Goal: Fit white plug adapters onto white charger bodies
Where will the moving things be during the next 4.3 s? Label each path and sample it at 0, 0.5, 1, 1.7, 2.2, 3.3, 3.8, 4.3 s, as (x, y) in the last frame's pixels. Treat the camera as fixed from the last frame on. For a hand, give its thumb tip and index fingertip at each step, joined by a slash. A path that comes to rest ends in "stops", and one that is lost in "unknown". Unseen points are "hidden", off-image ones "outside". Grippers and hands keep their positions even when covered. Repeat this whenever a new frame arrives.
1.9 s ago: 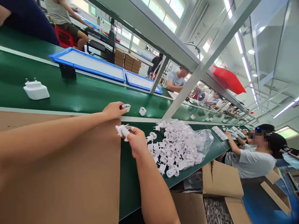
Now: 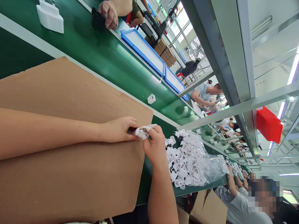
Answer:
white charger body: (139, 133) (144, 138) (137, 108) (128, 72) stops
white two-pin plug adapter: (143, 131) (149, 136) (141, 106) (132, 67) stops
white charger body: (151, 99) (151, 99) (151, 99) (132, 86) (142, 132) (134, 134) (141, 110) (131, 81)
white two-pin plug adapter: hidden hidden hidden (161, 130) (161, 131) (139, 131) (142, 106) (133, 76)
right hand: (147, 137)/(139, 132) (147, 136)/(140, 134) (150, 137)/(158, 125) (164, 130)/(164, 124) (160, 129)/(161, 125) (141, 138)/(136, 134) (154, 126)/(156, 121) (150, 130)/(149, 126)

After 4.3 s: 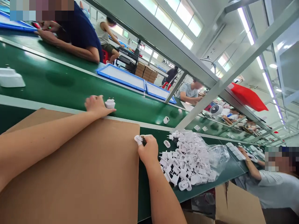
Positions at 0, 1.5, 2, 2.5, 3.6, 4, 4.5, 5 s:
white charger body: (166, 120) (166, 120) (157, 122) (146, 125) (116, 143) (114, 144) stops
white two-pin plug adapter: (138, 139) hidden hidden (155, 137) (102, 138) (105, 140) (96, 138) (110, 142)

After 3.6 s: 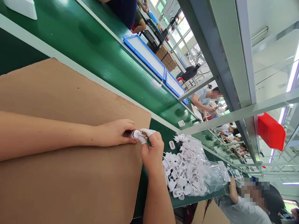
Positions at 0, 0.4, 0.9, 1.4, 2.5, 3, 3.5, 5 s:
white charger body: (135, 134) (134, 136) (134, 135) (135, 137) (152, 153) (151, 127) hidden (104, 63)
white two-pin plug adapter: (140, 134) (139, 136) (136, 135) (141, 138) (156, 150) (153, 122) hidden (106, 56)
white charger body: (181, 123) (181, 123) (181, 123) (181, 123) (181, 123) (181, 123) (181, 123) (133, 138)
white two-pin plug adapter: hidden hidden hidden hidden hidden hidden (157, 136) (137, 136)
left hand: (138, 140)/(131, 140) (138, 141)/(129, 140) (137, 141)/(128, 140) (138, 141)/(129, 140) (139, 144)/(137, 134) (141, 120)/(137, 113) (148, 100)/(153, 82) (136, 144)/(131, 142)
right hand: (146, 140)/(139, 132) (147, 143)/(137, 137) (147, 141)/(140, 135) (145, 142)/(139, 141) (160, 156)/(168, 153) (168, 141)/(168, 136) (163, 138)/(164, 136) (142, 141)/(138, 132)

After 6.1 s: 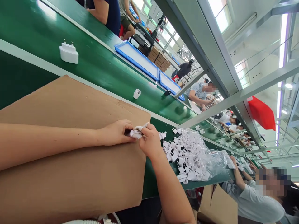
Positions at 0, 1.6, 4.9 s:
white charger body: (134, 133) (133, 93) hidden
white two-pin plug adapter: (137, 131) (135, 89) hidden
white charger body: (137, 94) (131, 86) hidden
left hand: (137, 139)/(129, 138) (128, 89)/(123, 84) unknown
right hand: (140, 136)/(136, 138) (156, 126)/(156, 127) unknown

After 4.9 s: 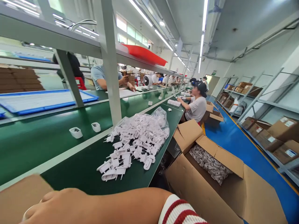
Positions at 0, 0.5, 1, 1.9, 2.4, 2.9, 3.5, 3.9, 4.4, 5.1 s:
white charger body: (76, 133) (76, 133) (45, 151) outside outside outside outside outside hidden hidden
white two-pin plug adapter: hidden outside (16, 213) hidden hidden hidden hidden hidden hidden hidden
white charger body: (96, 127) (96, 127) (96, 127) (96, 127) (96, 127) (96, 127) (96, 127) (96, 127) (52, 147) outside
white two-pin plug adapter: hidden hidden hidden hidden hidden hidden hidden (110, 166) (84, 161) (48, 200)

